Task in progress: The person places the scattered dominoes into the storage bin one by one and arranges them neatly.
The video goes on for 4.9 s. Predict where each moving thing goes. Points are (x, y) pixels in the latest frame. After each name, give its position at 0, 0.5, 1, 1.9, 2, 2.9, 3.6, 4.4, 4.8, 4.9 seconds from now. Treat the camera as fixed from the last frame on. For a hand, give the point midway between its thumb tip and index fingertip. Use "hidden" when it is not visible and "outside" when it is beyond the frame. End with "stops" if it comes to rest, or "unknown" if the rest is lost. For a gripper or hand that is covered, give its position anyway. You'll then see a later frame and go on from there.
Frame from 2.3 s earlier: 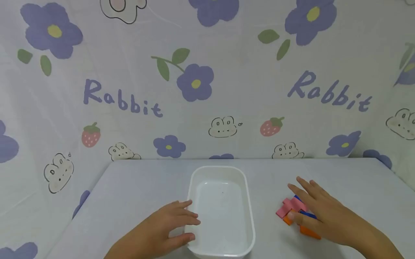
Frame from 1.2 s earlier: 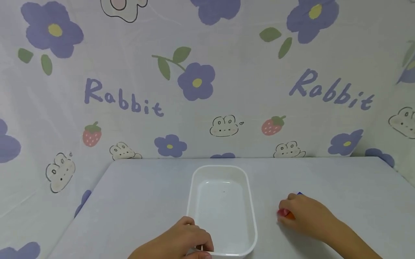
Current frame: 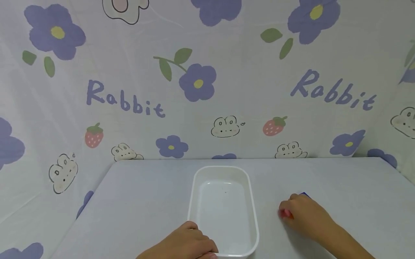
pink domino: (285, 213) (287, 211) (275, 200) (257, 188) (255, 187) (245, 187) (232, 190) (225, 192) stops
right hand: (282, 209) (280, 206) (269, 195) (253, 182) (252, 182) (242, 182) (232, 186) (225, 188) stops

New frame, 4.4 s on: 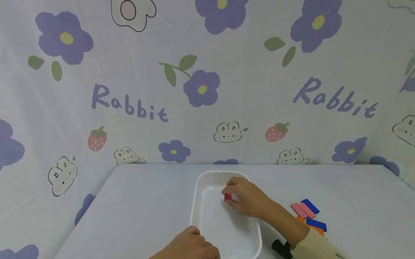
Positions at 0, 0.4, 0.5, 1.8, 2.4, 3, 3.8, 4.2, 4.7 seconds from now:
pink domino: (228, 197) (225, 196) (225, 196) (216, 198) (212, 199) (210, 200) stops
right hand: (227, 193) (225, 192) (225, 192) (216, 196) (214, 198) stops

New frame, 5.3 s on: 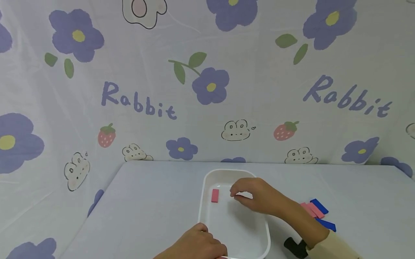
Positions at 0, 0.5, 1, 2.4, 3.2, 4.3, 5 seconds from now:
pink domino: (308, 209) hidden hidden (307, 210) (306, 210) (304, 207) (285, 197)
right hand: (235, 191) (255, 194) (277, 196) (298, 209) (298, 208) (294, 205) (278, 196)

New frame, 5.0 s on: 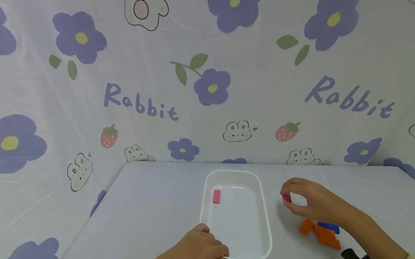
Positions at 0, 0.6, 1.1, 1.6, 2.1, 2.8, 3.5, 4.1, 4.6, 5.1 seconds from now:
pink domino: (287, 198) (271, 191) (260, 190) (250, 192) (244, 195) (237, 198) (232, 198) (230, 199) (225, 198) (223, 197)
right hand: (279, 197) (265, 190) (256, 189) (248, 190) (243, 193) (237, 195) (232, 195) (230, 196) (226, 196) (224, 195)

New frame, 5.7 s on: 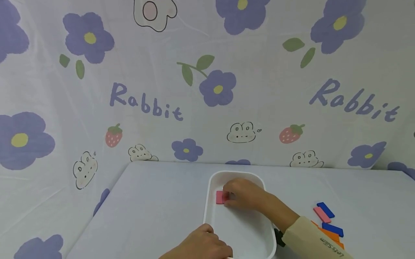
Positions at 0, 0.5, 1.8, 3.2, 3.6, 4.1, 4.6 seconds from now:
pink domino: (322, 215) (322, 215) hidden (317, 211) (316, 212) (313, 208) (301, 200)
right hand: (226, 195) (226, 196) (277, 194) (304, 208) (302, 208) (300, 205) (291, 197)

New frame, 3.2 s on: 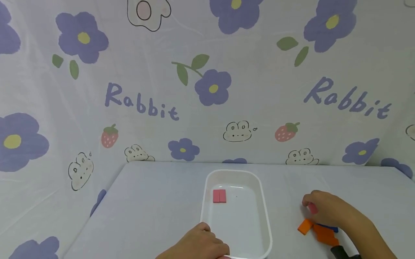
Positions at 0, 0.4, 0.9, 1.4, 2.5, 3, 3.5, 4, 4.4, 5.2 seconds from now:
pink domino: (313, 208) (311, 208) (308, 205) (296, 197) (273, 191) (266, 192) (256, 193) (247, 196) (240, 197) (236, 196)
right hand: (300, 206) (298, 205) (296, 203) (287, 195) (267, 189) (261, 190) (253, 192) (245, 194) (240, 195) (234, 193)

